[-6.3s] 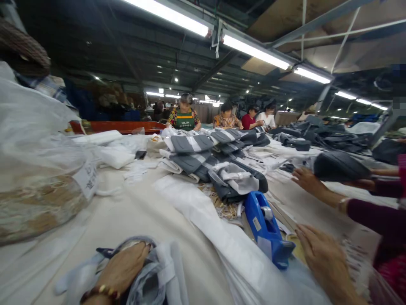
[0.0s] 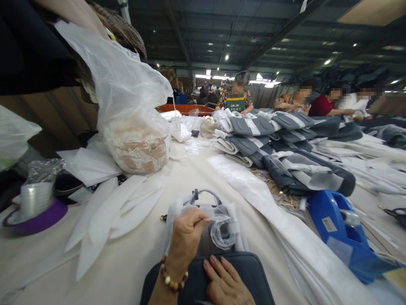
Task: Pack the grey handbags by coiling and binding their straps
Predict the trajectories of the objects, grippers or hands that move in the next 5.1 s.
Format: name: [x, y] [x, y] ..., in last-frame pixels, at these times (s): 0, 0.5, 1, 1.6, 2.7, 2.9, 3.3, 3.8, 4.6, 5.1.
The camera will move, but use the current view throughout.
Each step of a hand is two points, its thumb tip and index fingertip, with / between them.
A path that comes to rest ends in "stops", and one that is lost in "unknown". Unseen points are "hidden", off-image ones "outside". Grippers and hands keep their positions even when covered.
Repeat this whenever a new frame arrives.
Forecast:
grey handbag: [208, 258] [209, 277] [207, 270] [206, 264] [206, 249] [208, 249] [204, 260] [207, 263] [207, 253] [205, 253]
translucent white binding strip: [208, 220] [212, 249] [210, 249] [201, 226] [201, 225] [203, 224] [199, 232] [202, 233] [202, 203] [201, 195]
left hand: [208, 217]/[211, 223] [207, 259]/[214, 263] [203, 268]/[212, 269] [192, 254]/[201, 251] [192, 250]/[201, 248] [196, 254]/[205, 252] [191, 258]/[199, 250] [197, 256]/[202, 248] [208, 251]/[214, 224] [209, 249]/[216, 229]
right hand: [212, 284]/[209, 288] [216, 303]/[208, 299] [216, 297]/outside [215, 211]/[208, 201] [212, 206]/[204, 204] [212, 210]/[201, 208] [208, 233]/[203, 233] [210, 225]/[206, 234] [200, 204]/[202, 210] [199, 196]/[203, 202]

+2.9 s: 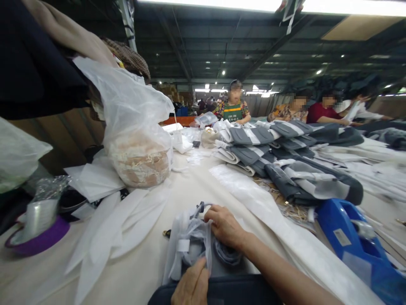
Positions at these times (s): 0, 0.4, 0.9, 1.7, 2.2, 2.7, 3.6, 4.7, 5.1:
grey handbag: [213, 269] [208, 284] [212, 288] [212, 275] [210, 275] [210, 276] [209, 298] outside outside
translucent white binding strip: [207, 241] [202, 250] [206, 252] [205, 218] [203, 210] [211, 248] [213, 254] [211, 298] outside
left hand: [201, 276]/[210, 273] [194, 281]/[203, 272] [201, 279]/[206, 268] [213, 272]/[218, 241] [214, 270]/[220, 246] [222, 263]/[227, 258] [227, 259]/[223, 251] outside/[212, 286] outside
right hand: [215, 225]/[204, 223] [212, 251]/[207, 252] [213, 243]/[210, 253] [202, 219]/[205, 226] [202, 211]/[206, 217] [216, 272]/[206, 269] [219, 280]/[208, 280] outside outside

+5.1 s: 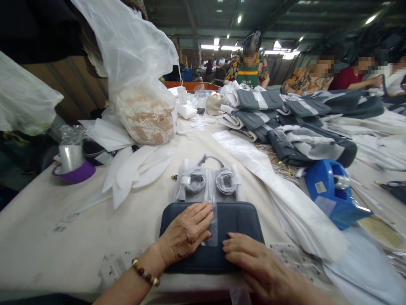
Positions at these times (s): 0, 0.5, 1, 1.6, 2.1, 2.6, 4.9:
left hand: [211, 230]/[215, 216] [210, 238]/[215, 217] stops
right hand: [241, 268]/[224, 261] outside/[216, 296] [218, 302]/[211, 303] [210, 249]/[206, 260] unknown

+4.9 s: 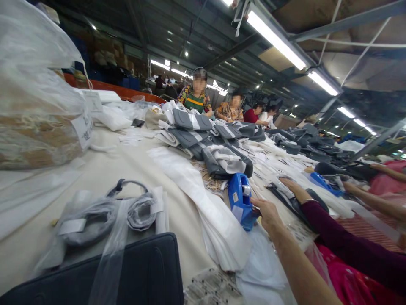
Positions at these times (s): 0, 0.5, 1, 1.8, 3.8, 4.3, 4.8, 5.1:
grey handbag: hidden hidden [98, 290] [108, 290] hidden hidden [96, 296] [98, 299]
translucent white binding strip: hidden hidden [96, 298] outside hidden hidden [94, 303] [99, 289]
right hand: [250, 198]/[251, 202] [252, 229]/[257, 238] outside [113, 292]/[109, 268] [258, 234]/[255, 239] [265, 237]/[268, 246] outside outside

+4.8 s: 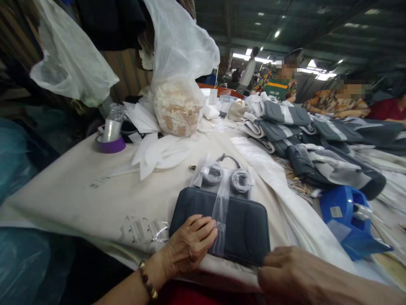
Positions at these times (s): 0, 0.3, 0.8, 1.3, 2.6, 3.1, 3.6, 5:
translucent white binding strip: [219, 216] [221, 211] [220, 231] [219, 218] hidden hidden [220, 215] [222, 208]
right hand: [262, 283]/outside [225, 226]/[225, 230] [217, 217]/[220, 218] [228, 208]/[222, 210] outside/[400, 246] outside/[398, 256] [377, 268]/[375, 276] [217, 253]/[209, 237]

